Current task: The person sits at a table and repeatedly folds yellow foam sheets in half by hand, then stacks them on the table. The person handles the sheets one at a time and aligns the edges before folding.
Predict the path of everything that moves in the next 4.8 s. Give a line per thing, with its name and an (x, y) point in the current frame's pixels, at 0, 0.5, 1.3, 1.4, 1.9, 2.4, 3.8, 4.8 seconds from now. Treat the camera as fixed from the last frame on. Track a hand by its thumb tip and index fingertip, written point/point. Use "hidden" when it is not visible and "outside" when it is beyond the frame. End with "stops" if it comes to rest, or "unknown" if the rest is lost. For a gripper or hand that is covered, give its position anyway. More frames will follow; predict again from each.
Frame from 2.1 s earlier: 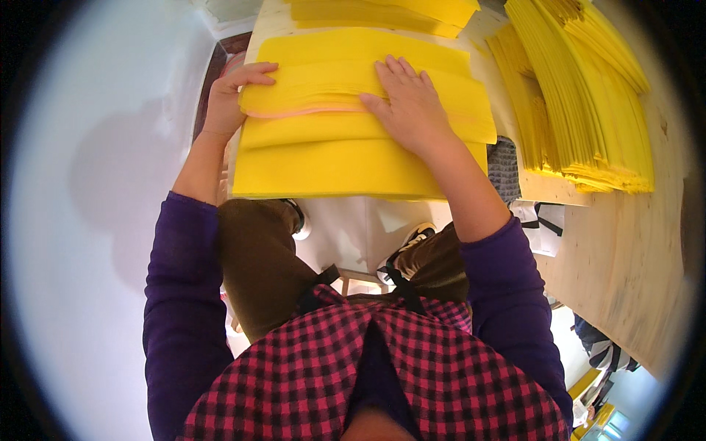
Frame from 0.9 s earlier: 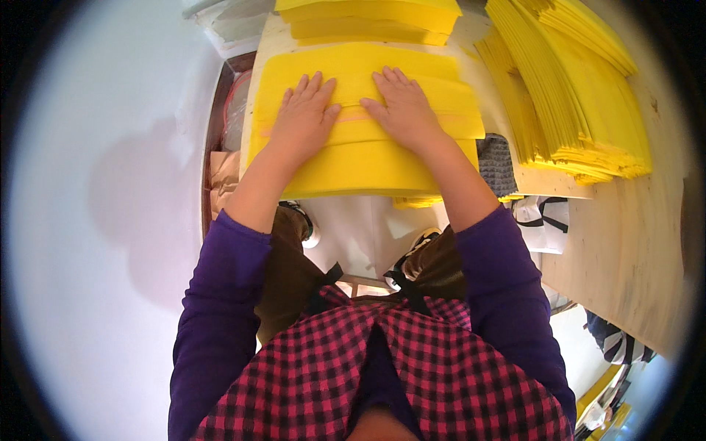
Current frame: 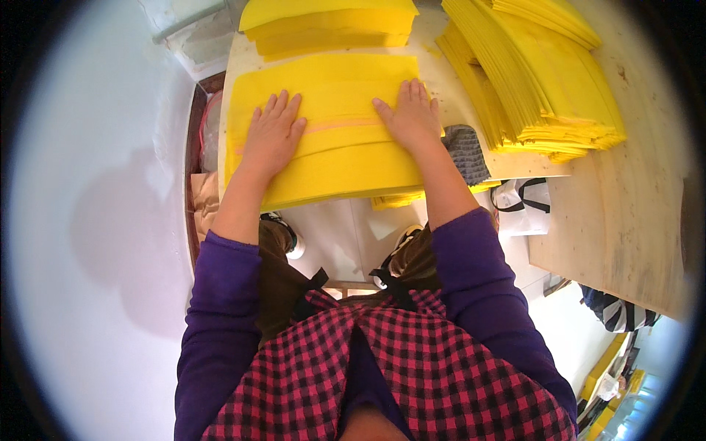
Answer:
folded yellow sheets with peach strip: (334, 104) (334, 104) (334, 104) (334, 104) (334, 104) (330, 101) (469, 105) (586, 88)
left hand: (301, 121)/(294, 96) (358, 94)/(348, 70) (292, 111)/(267, 92) (292, 112)/(267, 93) (295, 112)/(269, 92) (294, 111)/(268, 93) (242, 71)/(245, 61) (527, 72)/(541, 72)
right hand: (377, 101)/(409, 81) (373, 100)/(408, 81) (326, 87)/(361, 65) (312, 93)/(344, 69) (404, 97)/(428, 79) (392, 86)/(390, 73) (570, 95)/(561, 69) (607, 119)/(608, 111)

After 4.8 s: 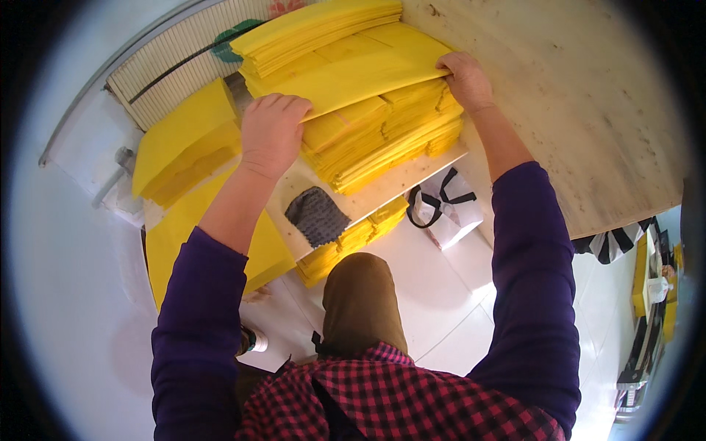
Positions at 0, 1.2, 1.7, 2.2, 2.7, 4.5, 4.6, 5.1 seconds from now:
folded yellow sheets with peach strip: (359, 75) (372, 66) (374, 74) (365, 80) stops
yellow foam sheet: (204, 226) (204, 226) (204, 226) (204, 226) (204, 226) (206, 250) (208, 249) (206, 255)
left hand: (296, 118)/(306, 107) (298, 116)/(313, 103) (300, 127)/(316, 111) (293, 145)/(317, 118) (187, 296)/(186, 273) (159, 276)/(159, 271) (162, 274)/(162, 269) (161, 282)/(161, 276)
right hand: (447, 71)/(440, 63) (460, 49)/(452, 44) (459, 74)/(451, 65) (468, 73)/(450, 58) (386, 201)/(385, 196) (250, 190)/(256, 184) (250, 192)/(254, 183) (250, 204)/(254, 196)

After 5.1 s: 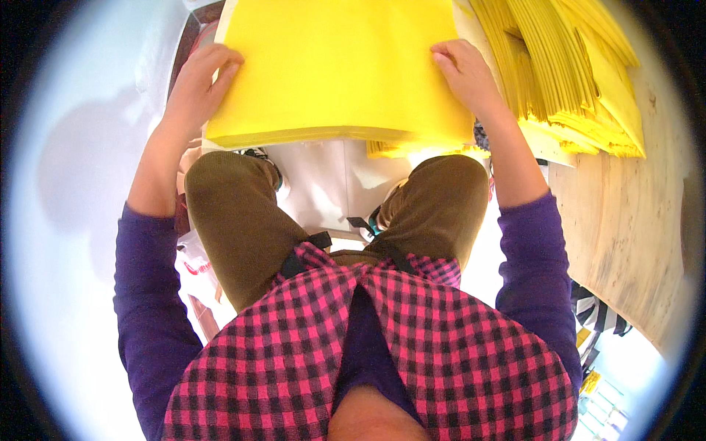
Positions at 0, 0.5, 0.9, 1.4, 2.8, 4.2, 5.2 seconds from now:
dark gray knitted cloth: (481, 137) (481, 137) (481, 137) (481, 137) (481, 137) (481, 137) (474, 102)
yellow foam sheet: (340, 61) (341, 63) (340, 61) (340, 61) (354, 47) stops
left hand: (231, 62)/(235, 54) (233, 52)/(237, 47) (229, 47)/(233, 41) (219, 57)/(223, 49) (235, 71)/(245, 54) (226, 82)/(226, 57) (213, 76)/(213, 57)
right hand: (439, 52)/(440, 47) (443, 59)/(442, 54) (445, 54)/(445, 48) (450, 44)/(450, 40) (463, 65)/(463, 52) (488, 103)/(477, 86) (479, 105)/(483, 98)

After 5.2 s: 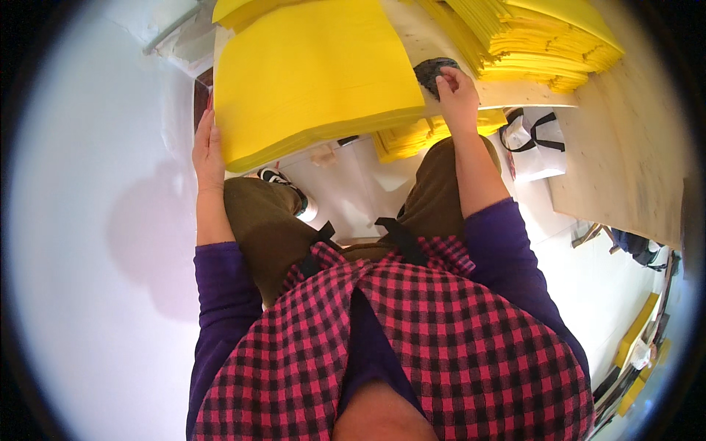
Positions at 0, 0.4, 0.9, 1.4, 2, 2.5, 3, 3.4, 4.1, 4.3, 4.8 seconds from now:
dark gray knitted cloth: (435, 76) (437, 77) (447, 90) (467, 69) stops
left hand: (214, 125)/(213, 112) (202, 136)/(200, 125) (257, 83)/(260, 66) (333, 64)/(339, 61) (338, 70)/(342, 65) (337, 72)/(343, 67) (341, 75)/(344, 68) unknown
right hand: (437, 76)/(442, 69) (443, 83)/(446, 82) (434, 67)/(430, 65) (402, 90)/(406, 72) (405, 95)/(402, 78) (404, 95)/(402, 78) (409, 96)/(403, 78) (411, 93)/(404, 77) (410, 90)/(404, 76) (406, 85)/(406, 72) (389, 65)/(394, 40)

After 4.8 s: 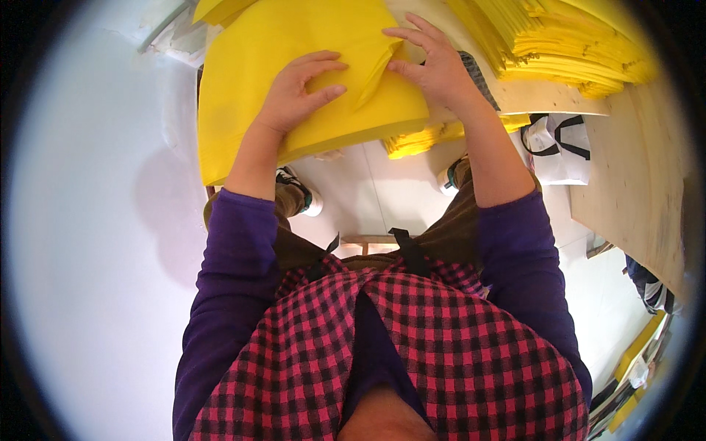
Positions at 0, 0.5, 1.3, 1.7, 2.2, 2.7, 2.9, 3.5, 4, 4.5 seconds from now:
left hand: (341, 90)/(343, 67) (337, 95)/(336, 69) (325, 84)/(330, 70) (326, 83)/(332, 69) (330, 87)/(336, 70) (338, 96)/(339, 75) (337, 98)/(336, 74) (325, 92)/(330, 68) (321, 87)/(328, 76) (323, 86)/(329, 77)
right hand: (390, 62)/(396, 31) (381, 35)/(382, 33) (446, 74)/(453, 72) (413, 92)/(408, 82) (406, 73)/(408, 71) (393, 62)/(396, 58) (394, 60)/(397, 56) (411, 46)/(410, 42) (448, 84)/(457, 81) (420, 99)/(415, 89)

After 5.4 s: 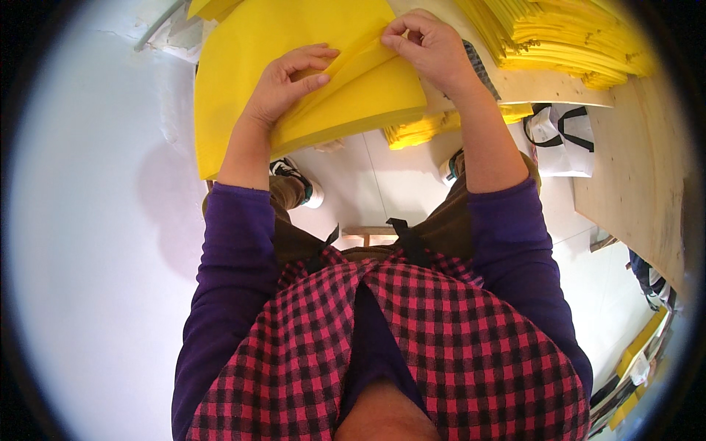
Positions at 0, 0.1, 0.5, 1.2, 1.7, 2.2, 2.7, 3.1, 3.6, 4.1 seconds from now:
right hand: (386, 39)/(390, 36) (386, 36)/(392, 32) (391, 33)/(395, 27) (448, 72)/(457, 69) (411, 87)/(411, 80) (397, 60)/(401, 57) (384, 48)/(384, 47) (401, 25)/(387, 28) (381, 31)/(371, 22) (414, 97)/(406, 76)

